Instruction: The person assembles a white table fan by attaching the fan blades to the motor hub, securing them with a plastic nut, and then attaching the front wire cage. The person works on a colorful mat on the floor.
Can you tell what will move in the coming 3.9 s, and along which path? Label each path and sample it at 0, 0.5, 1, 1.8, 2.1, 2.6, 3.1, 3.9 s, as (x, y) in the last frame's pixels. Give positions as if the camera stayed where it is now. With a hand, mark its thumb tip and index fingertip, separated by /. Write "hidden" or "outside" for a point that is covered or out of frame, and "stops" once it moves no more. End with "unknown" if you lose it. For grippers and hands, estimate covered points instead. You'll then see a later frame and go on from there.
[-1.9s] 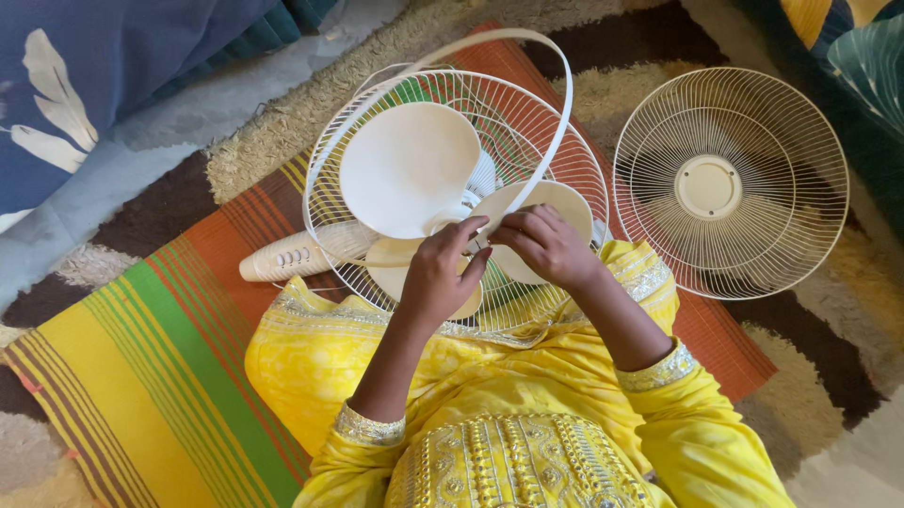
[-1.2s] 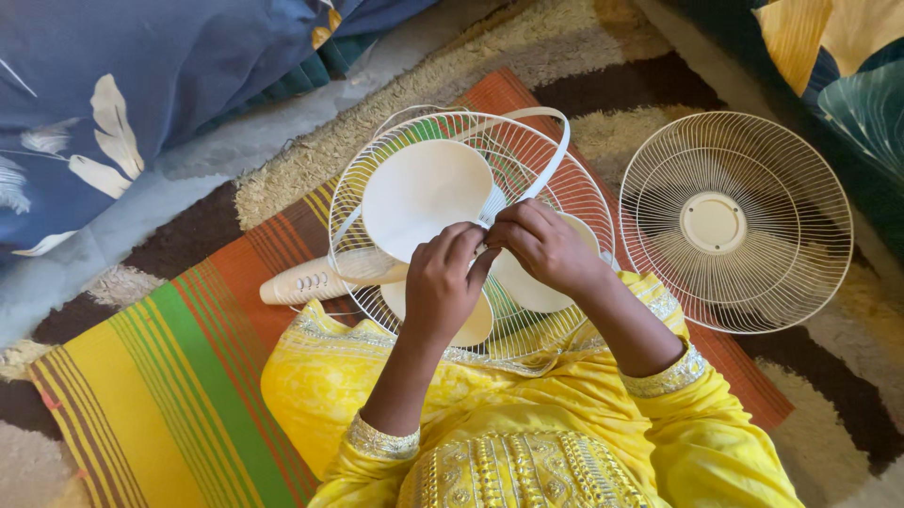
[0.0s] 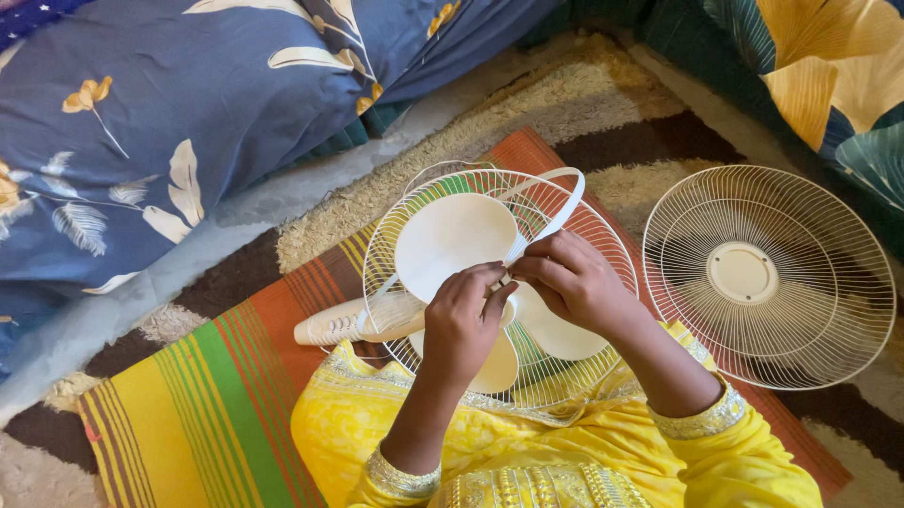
white plastic fan rim ring: (475, 251) (475, 255) (481, 230) (446, 176) (473, 112) (504, 201) (501, 216) (510, 212)
left hand: (509, 286)/(499, 275) (500, 293)/(498, 274) (463, 292)/(493, 306) (376, 288)/(382, 300) (436, 262)/(434, 258) (463, 243)/(463, 242) (528, 275)/(522, 273) (550, 302)/(538, 287)
right hand: (521, 282)/(519, 267) (518, 284)/(517, 271) (519, 289)/(522, 282) (539, 309)/(536, 303) (580, 282)/(580, 278) (564, 295)/(569, 287) (560, 287)/(565, 280) (557, 301)/(563, 298)

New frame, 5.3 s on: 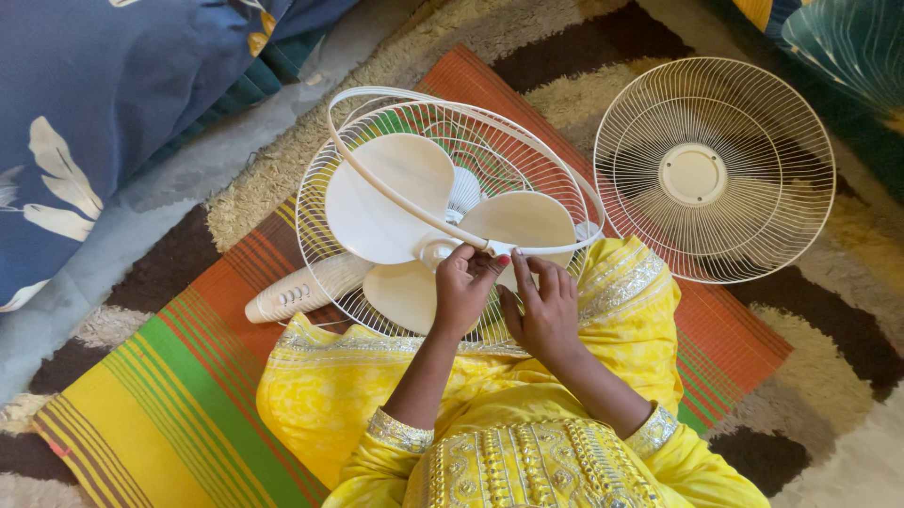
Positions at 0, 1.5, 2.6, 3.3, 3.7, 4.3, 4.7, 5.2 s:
left hand: (506, 257)/(500, 249) (507, 273)/(512, 268) stops
right hand: (504, 290)/(514, 251) (519, 253)/(525, 259) (519, 263)/(523, 271) (513, 262)/(513, 249) (500, 275)/(504, 256) (507, 263)/(506, 258) stops

